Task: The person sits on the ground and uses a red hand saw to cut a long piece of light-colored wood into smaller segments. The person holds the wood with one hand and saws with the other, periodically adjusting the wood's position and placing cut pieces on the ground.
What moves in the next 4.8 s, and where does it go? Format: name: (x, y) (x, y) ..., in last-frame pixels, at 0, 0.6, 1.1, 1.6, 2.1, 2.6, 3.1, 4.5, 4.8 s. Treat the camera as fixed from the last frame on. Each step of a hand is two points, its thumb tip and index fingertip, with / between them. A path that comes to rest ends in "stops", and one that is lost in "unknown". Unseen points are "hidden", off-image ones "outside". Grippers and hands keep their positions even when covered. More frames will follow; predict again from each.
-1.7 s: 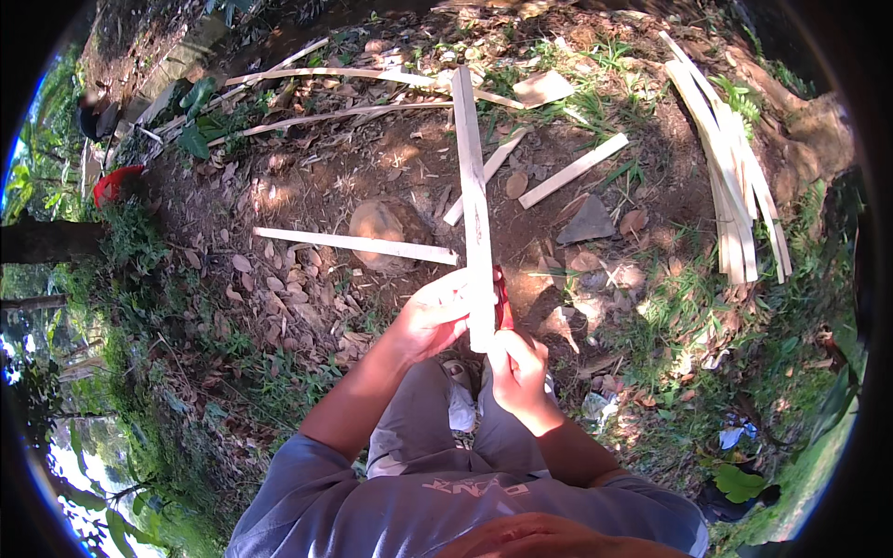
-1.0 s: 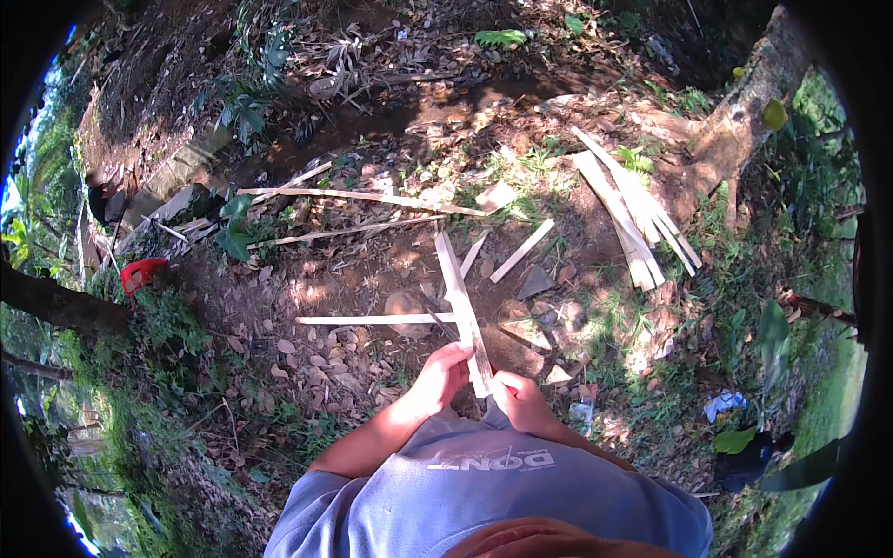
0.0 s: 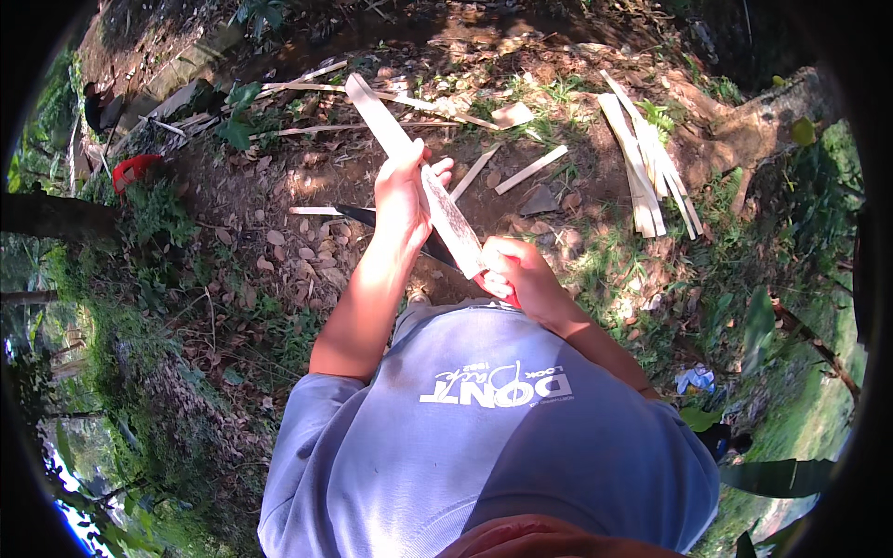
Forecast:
red-handled hand saw: (438, 251) (535, 247) (574, 210) (589, 200) (573, 200) (547, 208) (535, 227) (534, 251) (534, 249)
short light-colored wood piece: (420, 179) (498, 180) (501, 184) (489, 182) (499, 194) (474, 212) (465, 217) (477, 223) (482, 222)
left hand: (416, 144)/(418, 152) (496, 145)/(496, 155) (491, 147)/(486, 154) (477, 142)/(480, 154) (505, 174)/(508, 178) (484, 198)/(486, 198) (476, 207)/(479, 207) (484, 213)/(488, 214) (487, 207)/(493, 208)
right hand: (487, 257)/(486, 274) (584, 238)/(585, 256) (598, 239)/(592, 252) (587, 243)/(583, 249) (583, 253)/(581, 243) (564, 260)/(566, 257) (553, 269)/(555, 265) (551, 276)/(550, 278) (545, 272)/(545, 275)

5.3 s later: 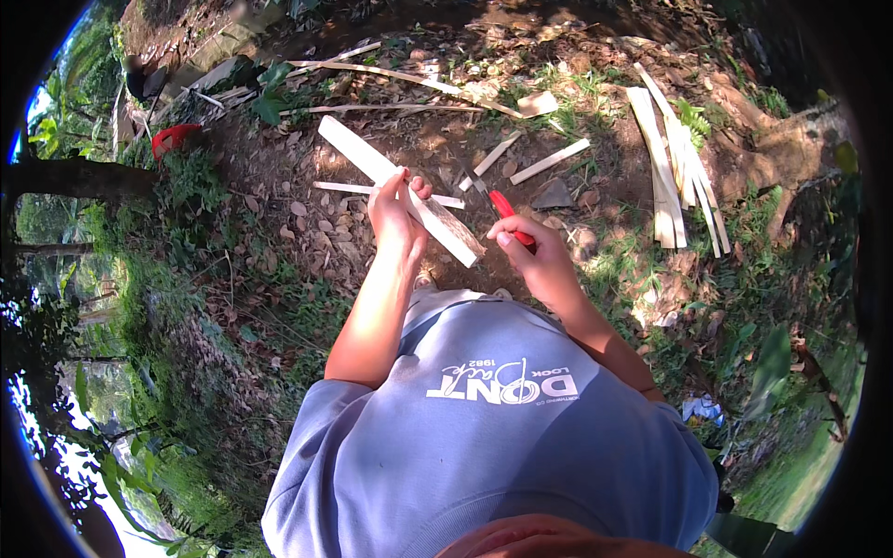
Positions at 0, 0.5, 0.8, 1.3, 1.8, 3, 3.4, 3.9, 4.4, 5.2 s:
red-handled hand saw: (493, 198) (458, 232) (442, 241) (392, 222) (374, 226) (339, 232) (374, 234) (444, 235) (487, 258) (503, 257)
short light-colored wood piece: (402, 190) (395, 195) (380, 194) (335, 182) (327, 182) (320, 192) (338, 186) (373, 173) (450, 185) (462, 194)
left hand: (399, 172)/(400, 174) (398, 181)/(395, 183) (388, 181)/(385, 181) (344, 172)/(340, 174) (333, 173)/(331, 174) (324, 182)/(326, 183) (340, 176)/(343, 176) (383, 167)/(391, 171) (454, 180)/(462, 188) (467, 189)/(476, 193)
right hand: (499, 236)/(496, 239) (471, 265)/(473, 268) (453, 271)/(457, 276) (401, 252)/(407, 257) (382, 250)/(383, 257) (336, 239)/(349, 254) (354, 240)/(363, 248) (418, 249)/(430, 250) (481, 238)/(483, 247) (488, 228)/(492, 241)

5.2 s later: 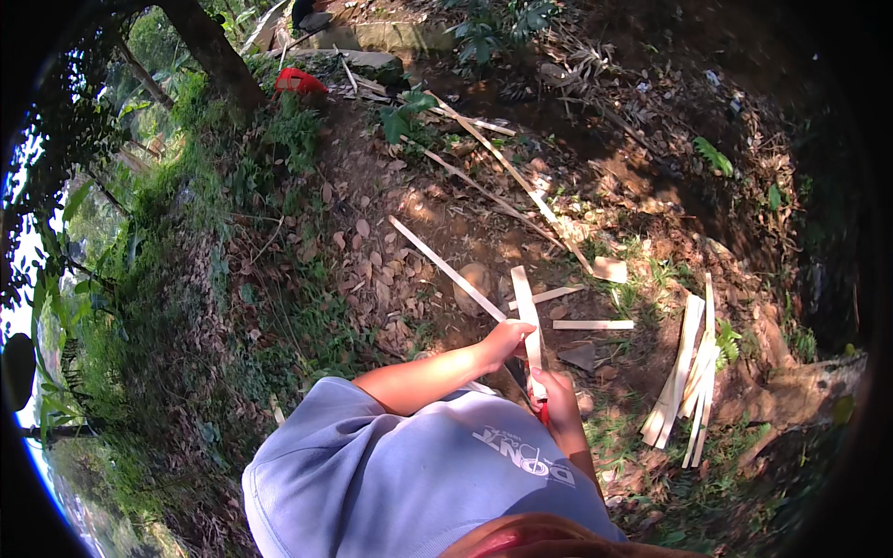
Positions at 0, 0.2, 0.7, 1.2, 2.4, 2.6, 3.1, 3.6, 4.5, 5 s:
red-handled hand saw: (533, 399) (533, 398) (531, 393) (548, 356) (553, 360) (549, 358) (545, 357) (543, 358) (533, 387) (539, 386)
short light-colored wood piece: (530, 331) (528, 329) (520, 322) (503, 295) (505, 306) (499, 301) (499, 303) (499, 305) (507, 316) (520, 328)
left hand: (535, 327)/(538, 334) (533, 325)/(537, 333) (524, 318)/(528, 324) (507, 293)/(509, 293) (503, 302)/(509, 307) (499, 298)/(503, 303) (498, 298)/(503, 304) (497, 300)/(503, 303) (506, 305)/(514, 308) (522, 321)/(528, 324)
right hand: (536, 371)/(533, 382) (535, 369)/(531, 380) (531, 359)/(527, 375) (550, 354)/(555, 344) (554, 368)/(559, 351) (552, 370)/(557, 353) (548, 368)/(551, 351) (544, 370)/(547, 353) (543, 360)/(519, 376) (530, 371)/(522, 378)

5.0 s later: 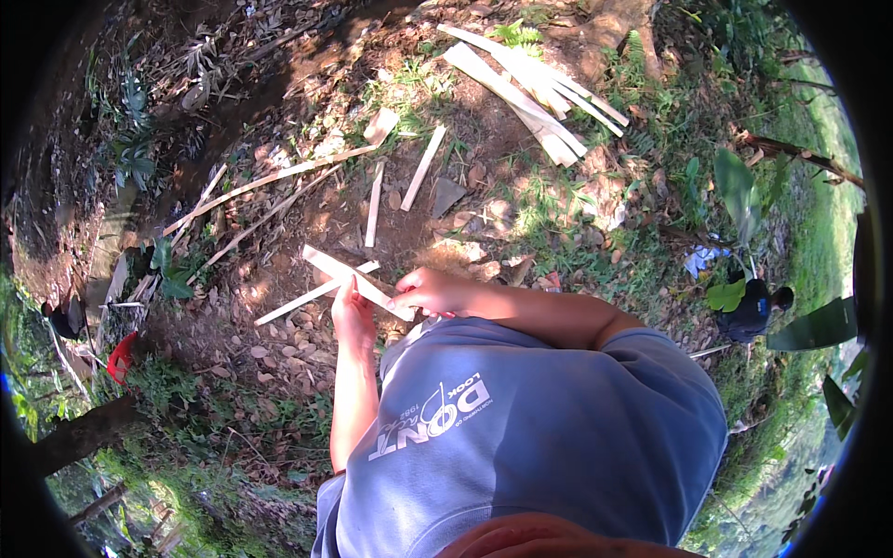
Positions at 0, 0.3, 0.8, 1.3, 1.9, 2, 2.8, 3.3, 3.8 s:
red-handled hand saw: (414, 297) (421, 301) (391, 251) (405, 265) (458, 246) (461, 245) (561, 123) (448, 188) (436, 223)
short light-colored wood piece: (359, 282) (366, 281) (362, 277) (326, 291) (341, 320) (342, 316) (349, 325) (356, 360) (360, 353)
left hand: (351, 278)/(358, 271) (359, 284)/(363, 273) (361, 280)/(362, 266) (339, 298)/(333, 285) (344, 305)/(348, 311) (346, 305)/(349, 311) (354, 321)/(357, 324) (365, 360)/(364, 365) (372, 358)/(370, 361)
right hand: (391, 304)/(400, 311) (394, 299)/(407, 307) (395, 268)/(397, 250) (411, 273)/(406, 263) (463, 242)/(470, 255) (466, 242)/(473, 256) (567, 116)/(565, 115) (467, 181)/(459, 177) (439, 219)/(437, 222)

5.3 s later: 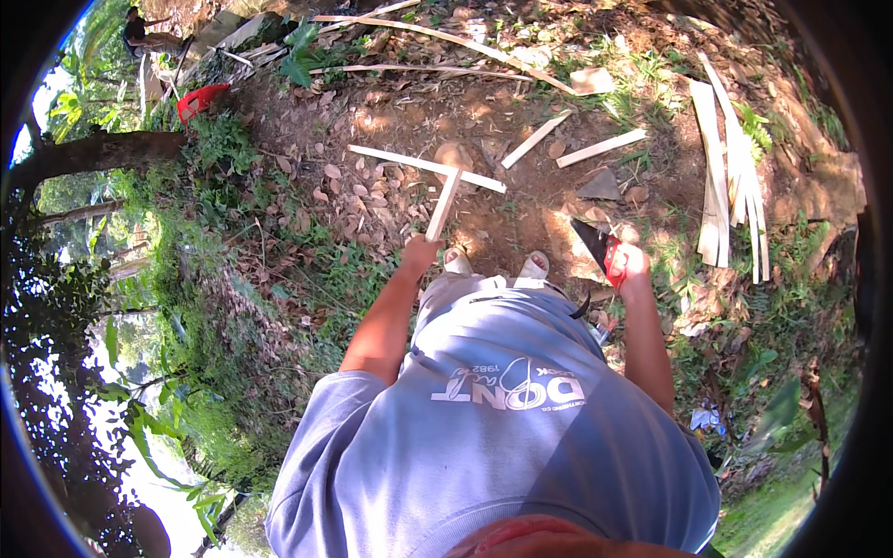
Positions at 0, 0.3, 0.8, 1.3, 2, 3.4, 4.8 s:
red-handled hand saw: (600, 251) (609, 315) (605, 346) (600, 400) (576, 409) (547, 230) (533, 222)
short light-colored wood piece: (433, 230) (412, 271) (439, 243) (479, 201) (467, 227) (506, 207) (406, 235)
long light-colored wood strip: (427, 165) (427, 165) (427, 165) (427, 165) (423, 178) (467, 167) (463, 164)
left hand: (442, 243)/(430, 250) (420, 280)/(407, 284) (439, 253)/(432, 250) (488, 197)/(476, 206) (473, 204)/(471, 205) (491, 215)/(496, 213) (404, 247)/(403, 251)
right hand: (622, 247)/(616, 246) (614, 302)/(613, 308) (606, 337)/(608, 345) (604, 399)/(605, 390) (570, 403)/(569, 399) (548, 186)/(548, 202) (544, 205)/(544, 199)

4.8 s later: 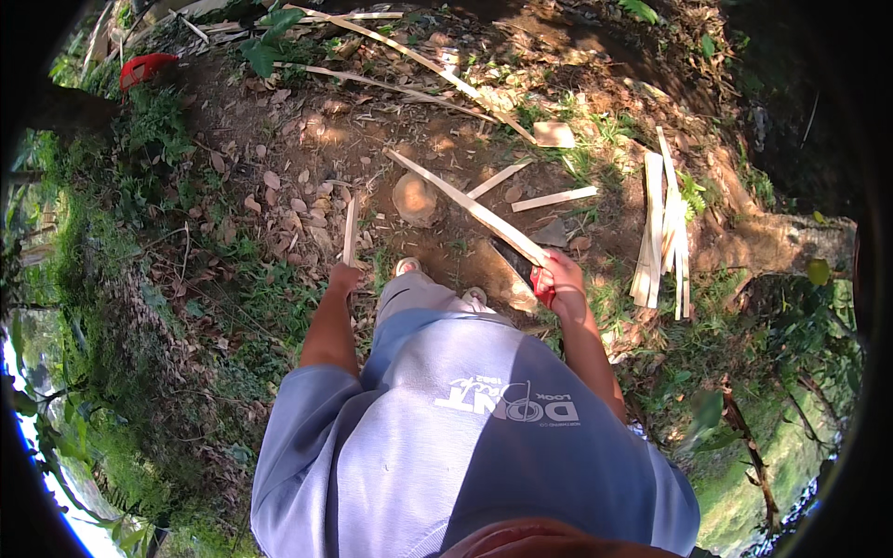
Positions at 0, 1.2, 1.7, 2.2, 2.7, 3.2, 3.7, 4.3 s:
red-handled hand saw: (527, 272) (510, 291) (505, 288) (516, 288) (515, 249) (525, 288) (534, 363) (535, 385)
short light-colored wood piece: (349, 258) (485, 181) (518, 182) stops
long light-colored wood strip: (472, 206) (465, 219) (469, 219) (475, 219) (457, 206) (448, 228) (435, 238) (421, 277)
left hand: (357, 274)/(355, 278) (495, 183)/(484, 178) (514, 160)/(493, 148) (362, 219)/(350, 221) (435, 223)/(441, 183) (446, 243)/(451, 225) (448, 255)/(448, 239) (463, 288)/(459, 283)
right hand: (541, 259)/(539, 253) (497, 286)/(501, 278) (494, 277)/(498, 277) (503, 280)/(505, 276) (497, 261)/(500, 256) (544, 302)/(535, 301) (532, 376)/(531, 379) (536, 386)/(533, 387)

